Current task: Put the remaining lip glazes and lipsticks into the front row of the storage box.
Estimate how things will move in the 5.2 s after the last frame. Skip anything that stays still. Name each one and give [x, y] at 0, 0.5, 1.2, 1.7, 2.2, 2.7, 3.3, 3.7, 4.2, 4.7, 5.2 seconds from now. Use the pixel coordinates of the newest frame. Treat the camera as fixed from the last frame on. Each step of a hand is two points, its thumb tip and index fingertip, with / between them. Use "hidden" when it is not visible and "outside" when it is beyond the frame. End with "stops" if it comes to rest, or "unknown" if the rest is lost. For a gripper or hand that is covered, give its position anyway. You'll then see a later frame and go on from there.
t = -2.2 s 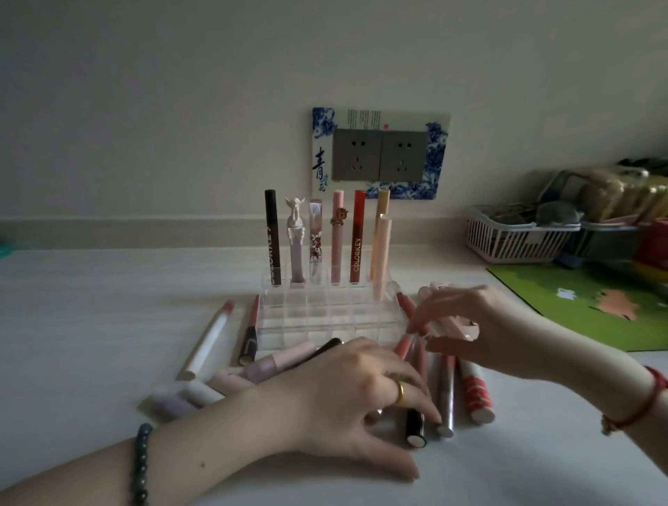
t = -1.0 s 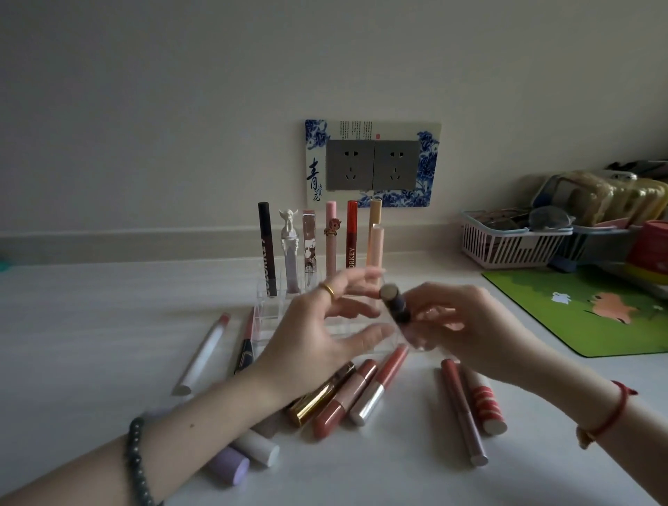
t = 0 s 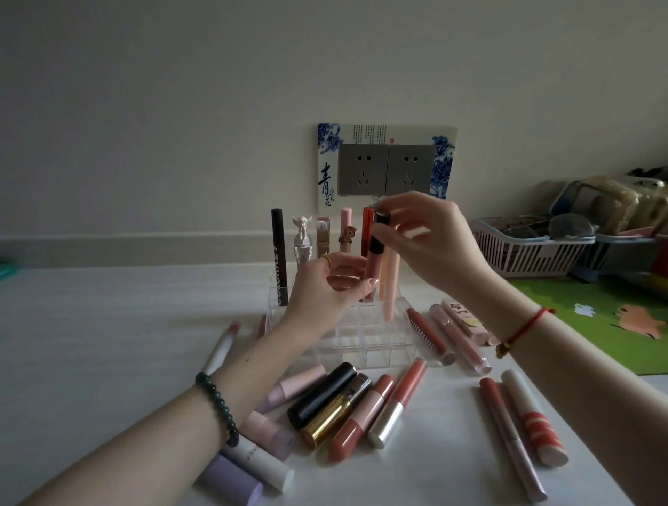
black-capped brownish lip glaze: [375, 256] [372, 263] [368, 277] stops
dark red lip glaze with frosted cap: [426, 332] [426, 332] [426, 332] [426, 332] [426, 332] [432, 326] [439, 320] [443, 317] [443, 290] [360, 256] [344, 256]
left hand: [376, 283]/[372, 267] [376, 281]/[371, 272] [374, 285]/[367, 278] [373, 281]/[365, 274] [380, 297]/[379, 279] [459, 377]/[461, 342] [448, 355]/[449, 336] [454, 359]/[469, 329] [456, 358]/[448, 272] [370, 281]/[366, 272] [354, 264]/[354, 257]
right hand: [374, 227]/[374, 203] [372, 225]/[365, 212] [366, 243]/[361, 231] [368, 239]/[363, 226] [420, 223]/[412, 210] [427, 296]/[416, 285] [399, 300]/[392, 305] [430, 280]/[424, 278] [449, 243]/[431, 222] [362, 214]/[350, 191] [345, 216]/[335, 198]

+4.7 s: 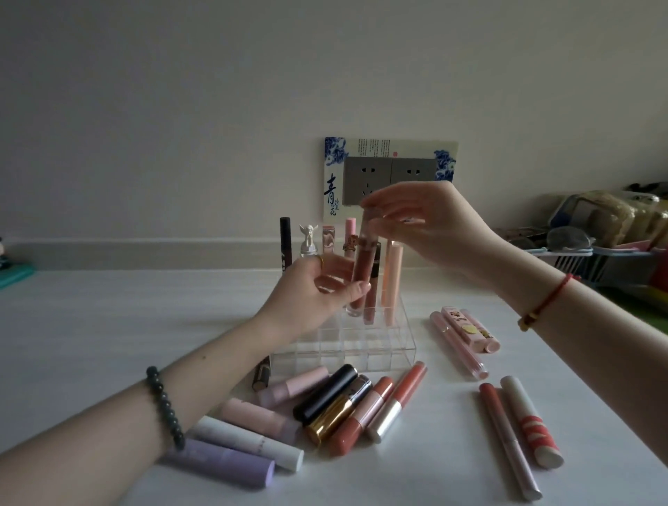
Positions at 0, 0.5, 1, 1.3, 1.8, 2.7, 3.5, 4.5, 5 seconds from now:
dark red lip glaze with frosted cap: [363, 263] [347, 262] [348, 278] [348, 278] [347, 278] [354, 280] stops
slim lip glaze with metallic pink cap: [509, 439] [509, 439] [509, 439] [509, 439] [509, 439] [509, 439] [509, 439] [505, 431] [424, 330]
left hand: [372, 286]/[368, 278] [357, 271]/[357, 264] [359, 285]/[360, 278] [359, 289]/[358, 283] [356, 286]/[355, 280] [348, 287]/[343, 270] [414, 434]/[421, 373] [514, 487]/[525, 481] [423, 328]/[430, 284]
right hand: [366, 224]/[355, 202] [349, 225]/[340, 209] [349, 248]/[341, 232] [350, 252]/[343, 237] [349, 252]/[342, 237] [354, 243]/[349, 225] [434, 367]/[412, 343] [498, 431]/[466, 430] [425, 338]/[418, 328]

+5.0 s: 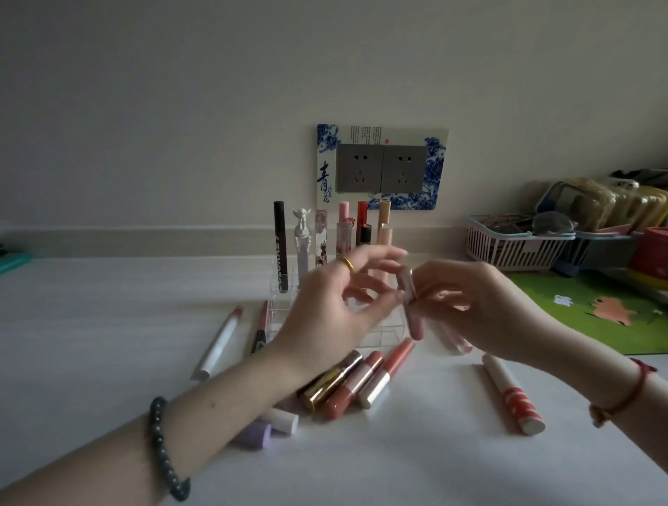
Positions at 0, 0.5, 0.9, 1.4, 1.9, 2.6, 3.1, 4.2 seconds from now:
slim lip glaze with metallic pink cap: [410, 303] [309, 250] [281, 246] [279, 272] [276, 272] [265, 264] stops
slim white lip glaze with pink tip: [220, 342] [220, 342] [220, 342] [220, 342] [220, 342] [220, 342] [212, 353] [282, 235]
left hand: [408, 299]/[415, 258] [313, 261]/[311, 250] [286, 251]/[283, 244] [284, 278]/[285, 267] [276, 277]/[273, 256] [227, 295]/[240, 283] [230, 307]/[245, 299] [273, 240]/[280, 231]
right hand: [411, 310]/[404, 299] [305, 251]/[303, 242] [278, 240]/[276, 228] [279, 268]/[275, 261] [278, 270]/[281, 251] [221, 341]/[193, 328] [217, 354]/[189, 356] [286, 218]/[285, 214]

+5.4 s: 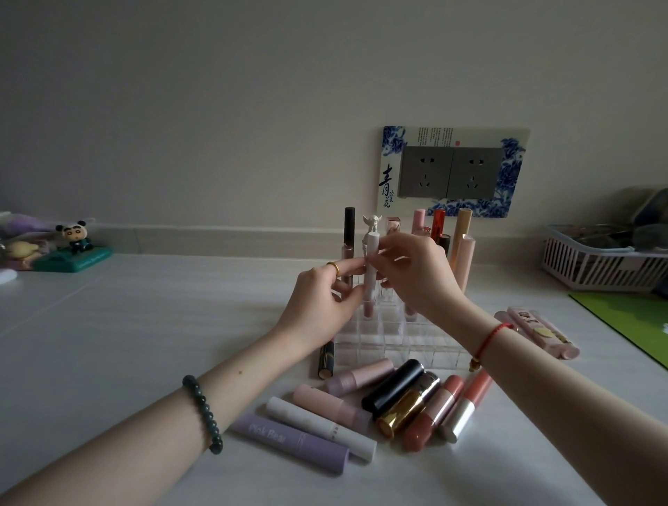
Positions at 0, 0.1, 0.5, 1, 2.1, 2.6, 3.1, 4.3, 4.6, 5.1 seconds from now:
short black-capped rose lip glaze: [327, 358] [327, 358] [327, 358] [327, 358] [317, 342] [371, 264] [414, 260] [404, 278] stops
left hand: [363, 283]/[372, 255] [361, 286]/[372, 256] [357, 284]/[370, 257] [326, 248]/[336, 238] [314, 310]/[332, 301] [354, 258]/[362, 255] [403, 255]/[409, 245] [391, 269]/[400, 242] [391, 268]/[402, 243] [388, 267]/[397, 244]
right hand: [371, 252]/[369, 247] [371, 254]/[369, 248] [372, 253]/[372, 237] [376, 241]/[366, 221] [316, 355]/[304, 342] [382, 251]/[370, 228] [409, 237]/[400, 219] [392, 256]/[389, 231] stops

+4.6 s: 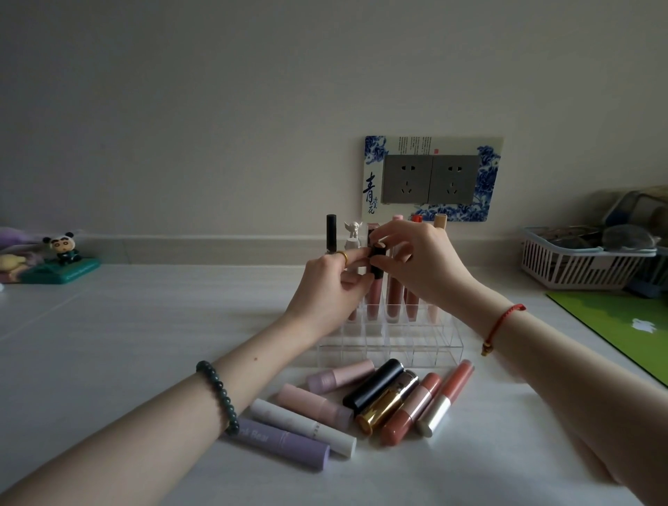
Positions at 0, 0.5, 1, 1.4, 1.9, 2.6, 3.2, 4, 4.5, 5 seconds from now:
coral lip glaze with silver cap: [447, 398] [447, 398] [447, 398] [447, 398] [445, 403] [447, 347] [352, 268] [330, 303] [330, 304] [336, 305]
left hand: [370, 272]/[381, 247] [367, 271]/[376, 248] [359, 275]/[363, 248] [354, 324]/[364, 296] [460, 442]/[464, 378] [449, 370]/[446, 331] [360, 282]/[358, 271] [333, 311]/[335, 298] [331, 313]/[333, 298] [330, 288]/[324, 274]
right hand: [372, 257]/[369, 233] [369, 258]/[367, 236] [374, 248]/[369, 228] [426, 284]/[409, 265] [450, 406]/[433, 382] [452, 357]/[446, 351] [350, 275]/[346, 266] [329, 300]/[326, 299] [329, 303]/[325, 294] [338, 296]/[343, 279]

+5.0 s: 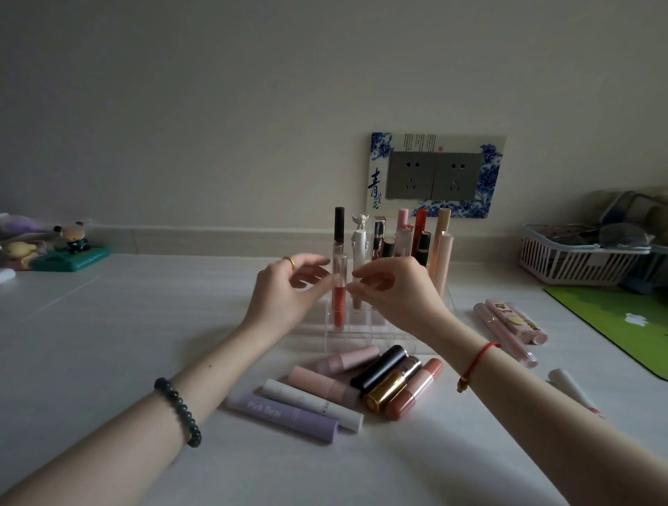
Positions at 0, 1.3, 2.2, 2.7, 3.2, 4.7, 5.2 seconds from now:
translucent pale pink lip gloss: [505, 335] [532, 335] [425, 255] [365, 266] [364, 286] stops
left hand: [338, 276]/[332, 264] [509, 306]/[530, 325] [414, 255]/[416, 238] [358, 274]/[361, 251] [356, 300]/[360, 268] [303, 383]/[315, 373] [300, 402]/[314, 388]
right hand: [346, 285]/[350, 269] [503, 340]/[511, 316] [411, 265]/[413, 240] [363, 269]/[361, 252] [360, 289]/[359, 270] [339, 401]/[329, 383] [336, 431]/[337, 406]

